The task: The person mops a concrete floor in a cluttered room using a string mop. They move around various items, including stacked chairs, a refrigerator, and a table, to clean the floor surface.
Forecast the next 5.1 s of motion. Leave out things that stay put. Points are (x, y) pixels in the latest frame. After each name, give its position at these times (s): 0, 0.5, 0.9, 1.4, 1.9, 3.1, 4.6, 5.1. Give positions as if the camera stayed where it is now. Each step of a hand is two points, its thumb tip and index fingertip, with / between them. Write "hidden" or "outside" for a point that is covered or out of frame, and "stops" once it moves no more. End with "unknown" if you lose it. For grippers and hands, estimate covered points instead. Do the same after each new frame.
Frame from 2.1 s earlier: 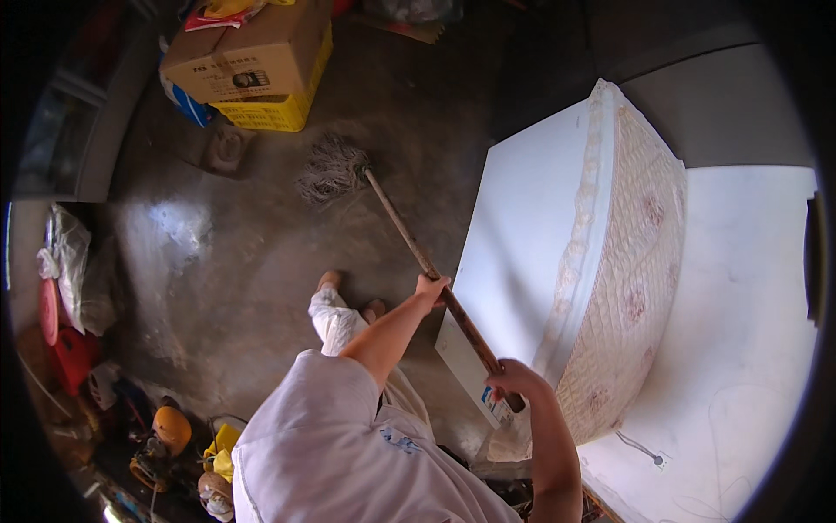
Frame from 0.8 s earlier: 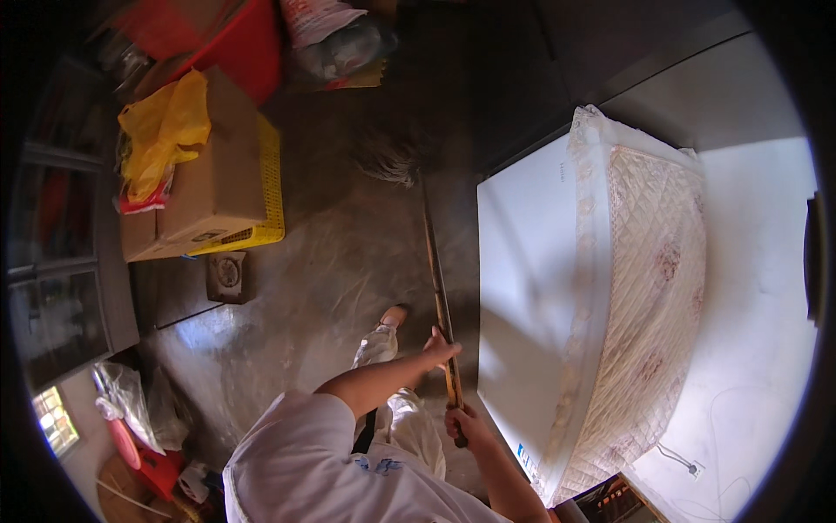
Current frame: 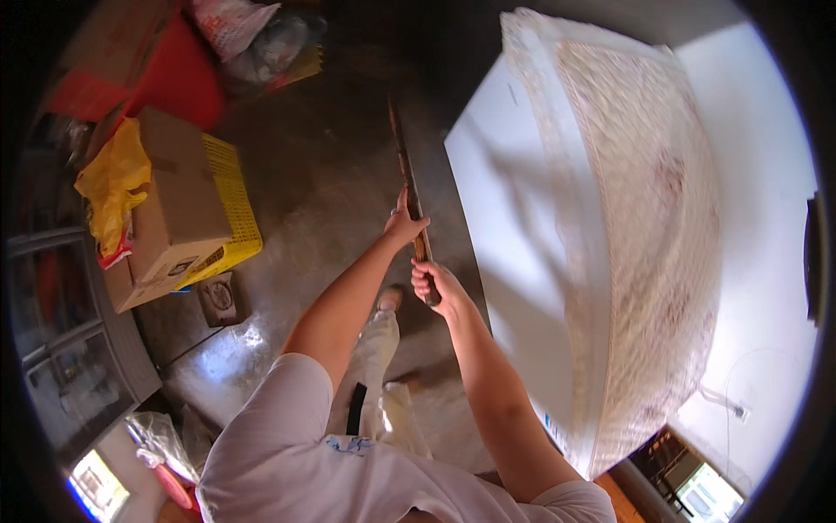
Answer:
string mop with wooden handle: (405, 163) (447, 323) (446, 346) (421, 201) (430, 224) (447, 429) (341, 443) (438, 453)
left hand: (426, 220)/(402, 191) (468, 391)/(445, 363) (467, 428)/(449, 403) (440, 249)/(434, 230) (436, 283)/(445, 272) (444, 474)/(453, 469) (394, 461)/(396, 457) (461, 491)/(465, 486)
right hand: (419, 264)/(417, 265) (463, 461)/(464, 456) (462, 489)/(473, 466) (449, 322)/(455, 287) (454, 352)/(459, 322) (450, 513)/(456, 507) (412, 508)/(416, 507) outside

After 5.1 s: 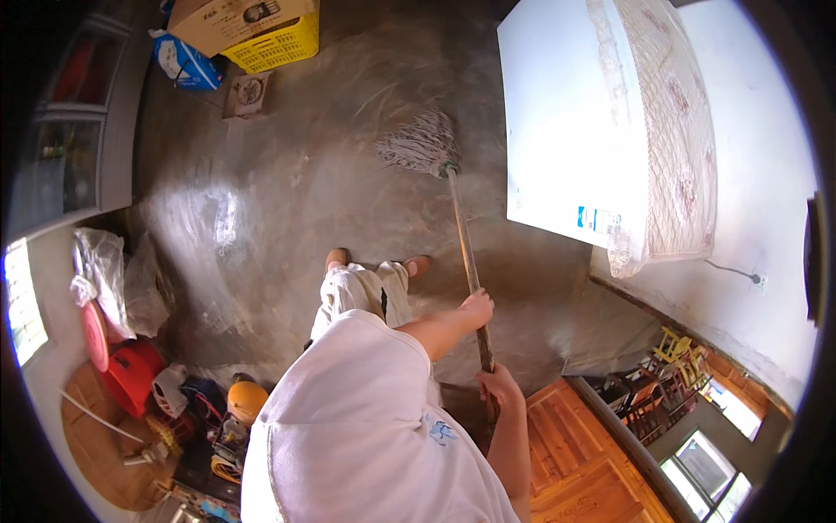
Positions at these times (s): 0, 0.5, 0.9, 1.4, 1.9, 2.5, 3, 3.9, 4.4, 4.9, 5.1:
string mop with wooden handle: (462, 233) (392, 223) (252, 231) (216, 296) (290, 282) (460, 293) (454, 313) (313, 407) (399, 377) (501, 354) (491, 361)
left hand: (474, 318)/(479, 313) (444, 299)/(452, 287) (312, 260)/(314, 251) (261, 296)/(262, 294) (355, 293)/(358, 289) (487, 346)/(491, 341) (482, 356)/(487, 350) (352, 398)/(349, 394) (443, 363)/(444, 362) (536, 372)/(539, 369) (530, 377)/(533, 372)
right hand: (478, 374)/(483, 376) (463, 365)/(467, 366) (339, 305)/(341, 307) (280, 314)/(284, 305) (397, 326)/(397, 316) (509, 401)/(510, 403) (510, 402)/(511, 397) (375, 419)/(376, 414) (488, 387)/(488, 381) (566, 409)/(568, 403) (561, 415)/(561, 409)

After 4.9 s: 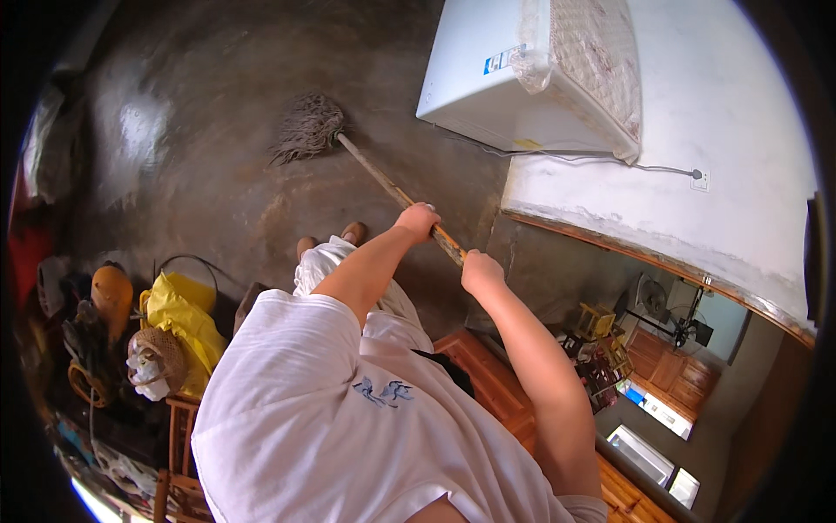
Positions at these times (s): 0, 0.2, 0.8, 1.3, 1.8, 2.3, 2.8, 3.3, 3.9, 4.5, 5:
string mop with wooden handle: (381, 178) (367, 183) (251, 251) (311, 258) (425, 218) (418, 228) (347, 267) (420, 271) (530, 250) (534, 265) (453, 257)
left hand: (428, 230)/(432, 226) (420, 234)/(424, 226) (311, 265)/(310, 257) (366, 264)/(365, 257) (466, 257)/(469, 253) (458, 274)/(462, 269) (385, 282)/(387, 275) (435, 276)/(438, 269) (534, 291)/(537, 289) (526, 310)/(532, 305) (464, 292)/(469, 283)
right hand: (473, 267)/(474, 263) (466, 270)/(465, 264) (345, 284)/(348, 280) (417, 272)/(417, 269) (518, 294)/(518, 287) (509, 315)/(508, 311) (434, 305)/(432, 302) (500, 306)/(494, 299) (566, 332)/(568, 328) (557, 345)/(558, 343) (511, 321)/(507, 321)

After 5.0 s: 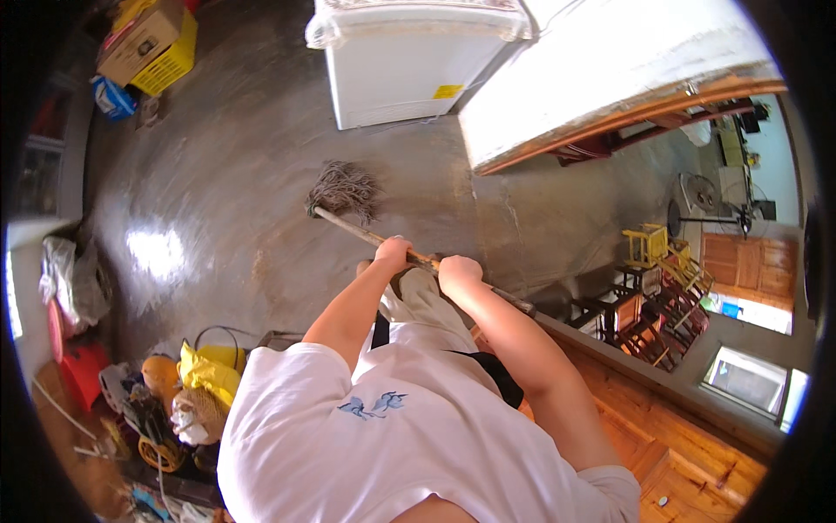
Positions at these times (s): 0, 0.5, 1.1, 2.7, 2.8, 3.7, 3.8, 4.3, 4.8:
string mop with wooden handle: (359, 233) (343, 279) (475, 236) (476, 243) (478, 240) (483, 296) (482, 312) (519, 290) (584, 213)
left hand: (408, 265)/(408, 253) (389, 291)/(387, 281) (513, 267)/(513, 259) (516, 230)/(513, 231) (523, 227)/(520, 228) (520, 262)/(517, 260) (510, 282)/(509, 278) (537, 271)/(533, 267) (601, 217)/(599, 216)
right hand: (448, 274)/(448, 276) (432, 290)/(433, 288) (571, 280)/(568, 273) (575, 219)/(570, 214) (581, 218)/(576, 212) (573, 244)/(566, 241) (559, 261)/(553, 259) (584, 251)/(579, 247) (650, 220)/(647, 215)

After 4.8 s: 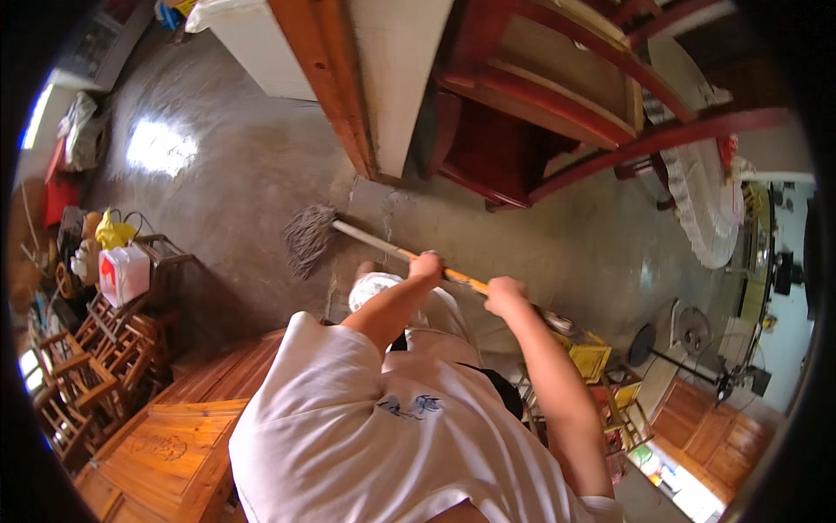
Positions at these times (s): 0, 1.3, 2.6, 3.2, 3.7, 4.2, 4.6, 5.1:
string mop with wooden handle: (381, 245) (477, 273) (530, 269) (571, 290) (502, 349) (539, 353) (597, 293) (626, 278)
left hand: (438, 271)/(438, 269) (500, 305)/(503, 301) (558, 286)/(555, 286) (611, 295)/(609, 294) (531, 334)/(529, 332) (561, 338)/(561, 338) (615, 299)/(613, 299) (649, 293)/(647, 291)
right hand: (491, 305)/(495, 297) (549, 336)/(548, 338) (611, 320)/(610, 313) (659, 325)/(653, 318) (593, 350)/(589, 344) (616, 347)/(613, 340) (658, 318)/(655, 310) (687, 317)/(682, 309)

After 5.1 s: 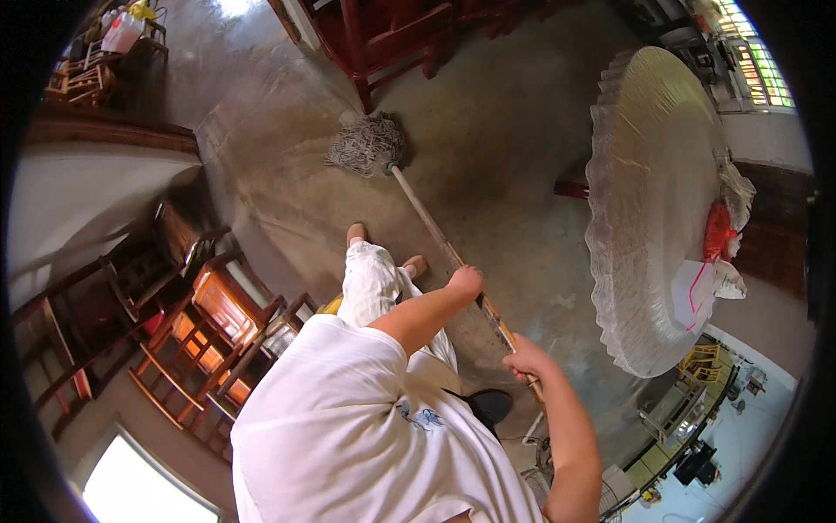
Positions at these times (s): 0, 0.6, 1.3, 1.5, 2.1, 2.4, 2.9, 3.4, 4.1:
string mop with wooden handle: (431, 224) (317, 209) (304, 231) (330, 211) (335, 179) (334, 167) (416, 169) (406, 177) (312, 126)
left hand: (472, 289)/(472, 286) (380, 245)/(381, 244) (365, 231)/(363, 222) (384, 205)/(372, 198) (386, 138)/(391, 143) (380, 118)/(385, 122) (430, 112)/(436, 114) (411, 108)/(420, 103) (361, 113)/(377, 98)
right hand: (505, 361)/(507, 345) (437, 287)/(435, 276) (424, 234)/(420, 227) (441, 199)/(440, 193) (429, 116)/(427, 113) (415, 80)/(414, 80) (472, 70)/(462, 69) (447, 76)/(447, 70) (357, 120)/(371, 123)

